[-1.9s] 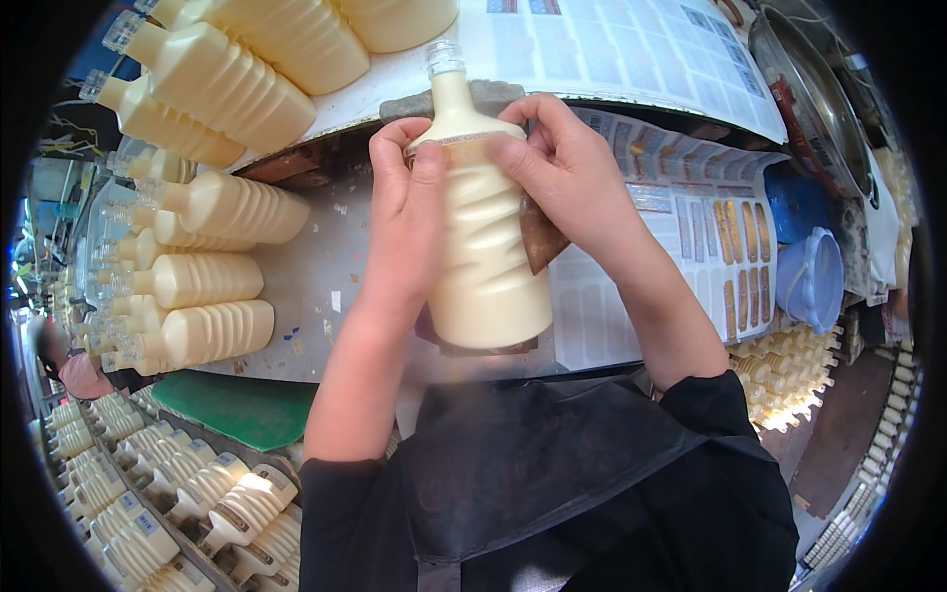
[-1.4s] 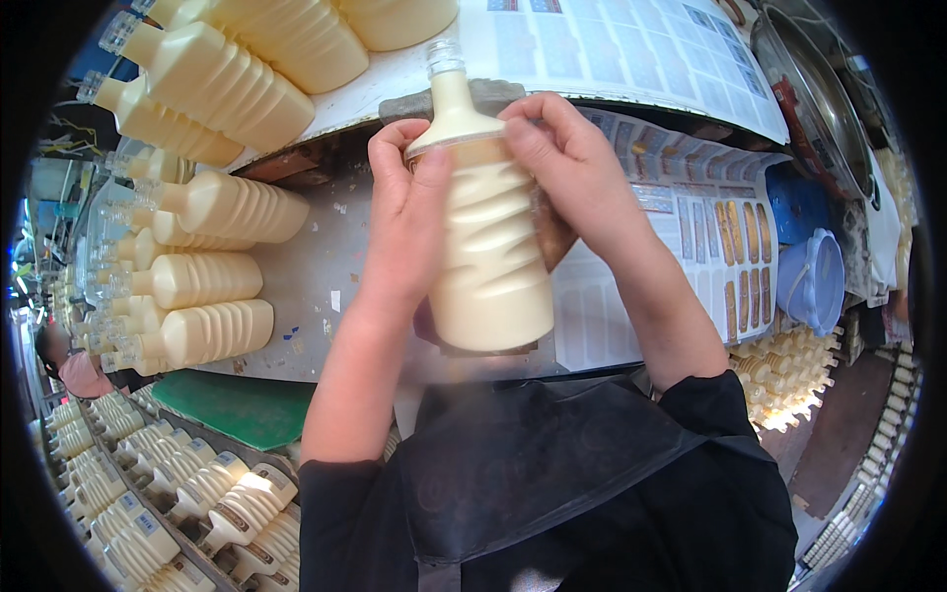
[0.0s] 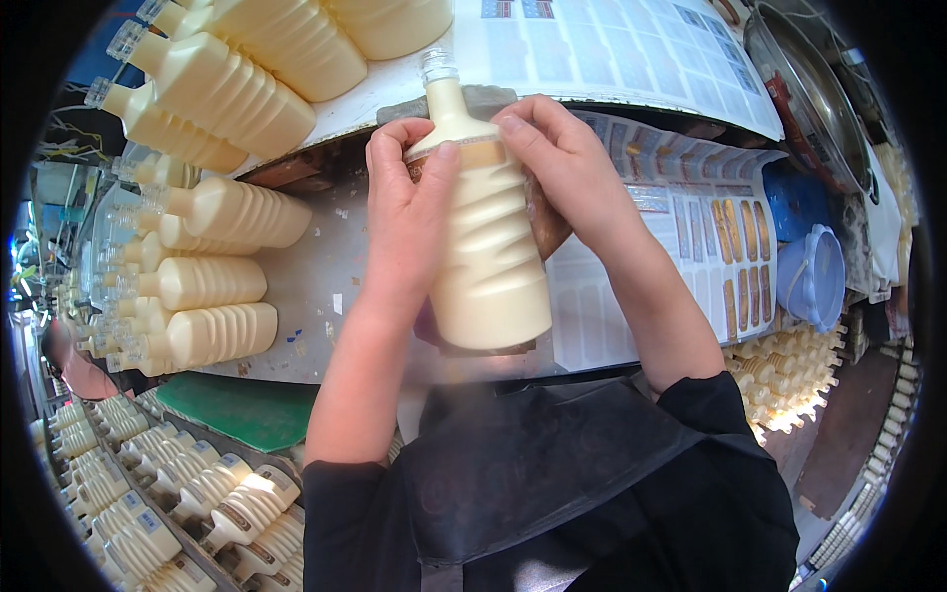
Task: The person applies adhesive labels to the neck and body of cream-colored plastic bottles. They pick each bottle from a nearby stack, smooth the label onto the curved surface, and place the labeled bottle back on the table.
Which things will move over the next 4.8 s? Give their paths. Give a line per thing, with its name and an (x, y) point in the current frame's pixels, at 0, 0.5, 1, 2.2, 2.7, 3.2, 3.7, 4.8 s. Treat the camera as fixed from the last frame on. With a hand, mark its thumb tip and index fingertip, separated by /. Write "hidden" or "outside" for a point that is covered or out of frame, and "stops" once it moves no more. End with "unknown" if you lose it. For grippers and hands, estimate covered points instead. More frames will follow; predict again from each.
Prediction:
brown scraper card: (547, 226) (551, 228) (551, 234) (552, 268) (549, 232) (550, 234) (553, 232) (568, 214)
left hand: (447, 148)/(427, 132) (434, 143)/(427, 132) (426, 143)/(430, 134) (427, 140)/(424, 129) (367, 160)/(438, 142) (407, 150)/(438, 151) (401, 168)/(429, 143) (496, 207)/(431, 153)
right hand: (491, 127)/(494, 131) (505, 131)/(492, 125) (504, 133)/(495, 127) (538, 170)/(513, 140) (496, 133)/(484, 131) (498, 136)/(492, 138) (504, 136)/(496, 138) (534, 128)/(519, 137)

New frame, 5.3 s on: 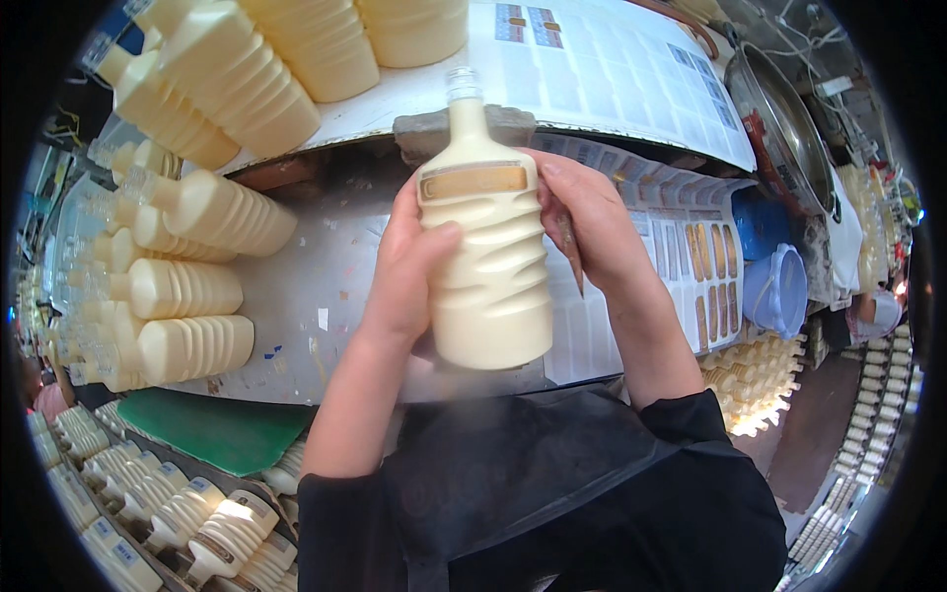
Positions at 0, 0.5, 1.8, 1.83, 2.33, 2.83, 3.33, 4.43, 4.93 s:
brown scraper card: (570, 249) (556, 247) (551, 252) (552, 253) (497, 177) (536, 185) (475, 193) (497, 217) (478, 198)
left hand: (456, 226)/(444, 165) (437, 196)/(433, 164) (418, 164)/(448, 162) (417, 165)/(446, 161) (437, 165)/(430, 157) (420, 169)/(439, 156) (390, 160)/(452, 146) (383, 167)/(457, 143) (374, 170)/(458, 140)
right hand: (546, 157)/(502, 152) (529, 158)/(500, 150) (520, 163)/(497, 158) (523, 162)/(500, 157) (511, 178)/(520, 140) (557, 167)/(559, 136) (499, 236)/(475, 218) (521, 239)/(498, 218) (504, 252)/(479, 214)

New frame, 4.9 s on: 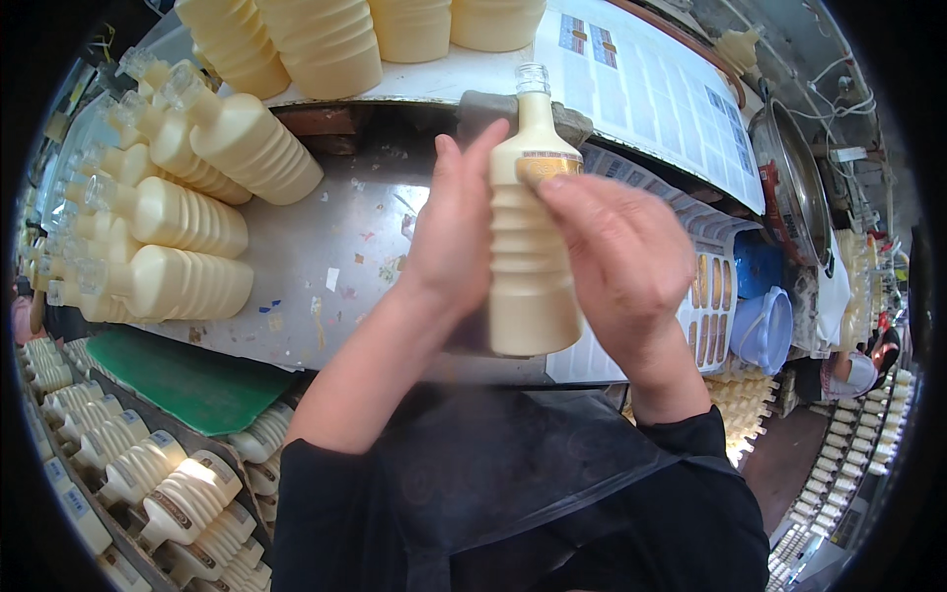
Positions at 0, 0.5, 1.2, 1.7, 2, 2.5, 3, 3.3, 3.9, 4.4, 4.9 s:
cream ribbed bottle: (533, 240) (527, 238) (512, 238) (508, 239) (513, 241) (513, 238) (524, 239) (523, 239) (529, 241) (529, 244) (519, 237)
brown scraper card: (545, 178) (598, 226) (570, 274) (557, 278) (571, 275) (592, 237) (528, 205) (517, 201) (585, 129) (513, 94) (585, 103)
left hand: (437, 132)/(513, 127) (426, 131)/(501, 131) (460, 132)/(492, 141) (456, 132)/(489, 140) (473, 145)/(493, 143) (472, 159)/(491, 154) (545, 247)/(495, 187) (540, 244)/(509, 196) (558, 250)/(502, 194) (550, 251)/(484, 174) (514, 247)/(476, 157)
right hand: (556, 233)/(546, 191) (605, 187)/(597, 170) (549, 194)/(550, 168) (541, 199)/(547, 171) (555, 177)/(542, 165) (592, 171)/(575, 160) (555, 233)/(554, 205) (520, 245)/(504, 214) (602, 112)/(610, 82) (537, 109)/(533, 82) (596, 119)/(596, 90)

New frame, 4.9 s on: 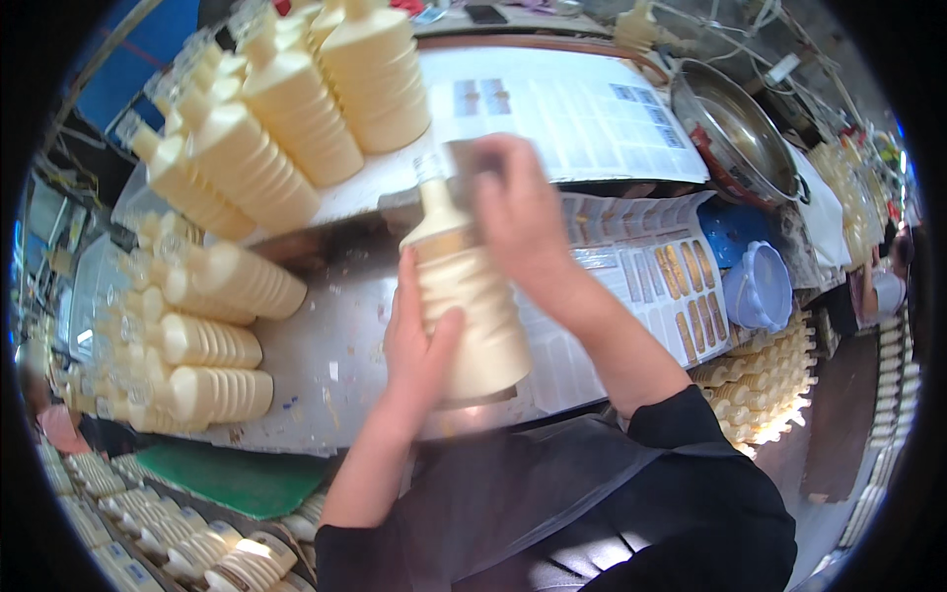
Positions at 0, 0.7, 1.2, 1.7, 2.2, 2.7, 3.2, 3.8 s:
cream ribbed bottle: (463, 300) (459, 301) (459, 300) (458, 291) (456, 283) stops
brown scraper card: (471, 170) (515, 143) (562, 214) (580, 255) (571, 332) (557, 405) stops
clear label with gold emblem: (496, 96) (496, 96) (518, 121) (541, 179) (469, 358) (474, 357) stops
left hand: (459, 310)/(410, 246) (455, 322)/(394, 256) (458, 354)/(396, 294) (476, 383)/(409, 322) (442, 349)/(411, 305) (437, 355)/(410, 311) stops
right hand: (484, 180)/(478, 153) (523, 142)/(519, 124) (547, 163)/(541, 161) (556, 199)/(545, 191) (532, 366)/(507, 365) (519, 341)/(522, 309) (505, 340)/(503, 313) (505, 341)/(500, 310)

